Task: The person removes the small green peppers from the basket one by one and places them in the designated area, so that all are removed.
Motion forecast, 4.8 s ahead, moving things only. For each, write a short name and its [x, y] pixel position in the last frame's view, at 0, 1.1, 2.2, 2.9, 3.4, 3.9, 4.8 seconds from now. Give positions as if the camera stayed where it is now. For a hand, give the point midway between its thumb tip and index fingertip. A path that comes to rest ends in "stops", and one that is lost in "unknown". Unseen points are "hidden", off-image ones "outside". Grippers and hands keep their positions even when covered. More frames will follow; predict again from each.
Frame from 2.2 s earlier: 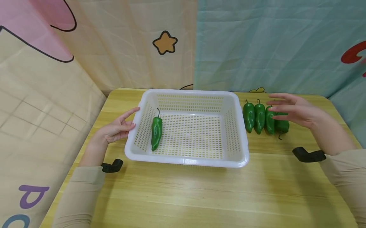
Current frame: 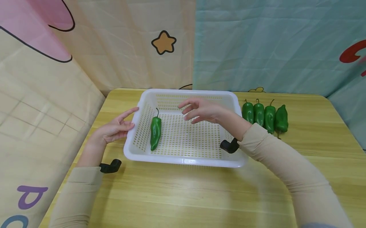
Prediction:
green pepper: [156, 132] [156, 132] [155, 127] [151, 119] [151, 117] [154, 114] [159, 111]
right hand: [180, 113] [152, 126] [149, 124] [146, 115] [146, 113] [149, 109] [154, 106]

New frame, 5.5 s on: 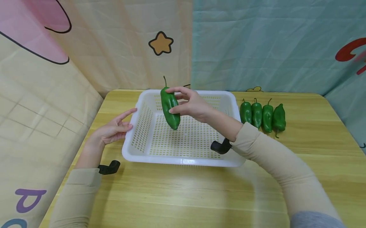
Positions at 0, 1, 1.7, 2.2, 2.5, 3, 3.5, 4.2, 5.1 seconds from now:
green pepper: [170, 108] [201, 107] [221, 106] [234, 106] [243, 105] [254, 106] [266, 107] [278, 111] [288, 113]
right hand: [167, 102] [200, 99] [221, 98] [235, 97] [245, 97] [257, 96] [270, 98] [281, 102] [292, 106]

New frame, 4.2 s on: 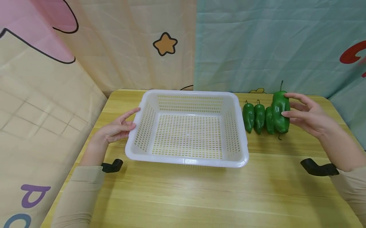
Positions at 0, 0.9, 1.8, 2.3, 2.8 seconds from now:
green pepper: [281, 112] [291, 115] [300, 121] [300, 125] [298, 125]
right hand: [284, 104] [295, 108] [306, 115] [306, 120] [304, 120]

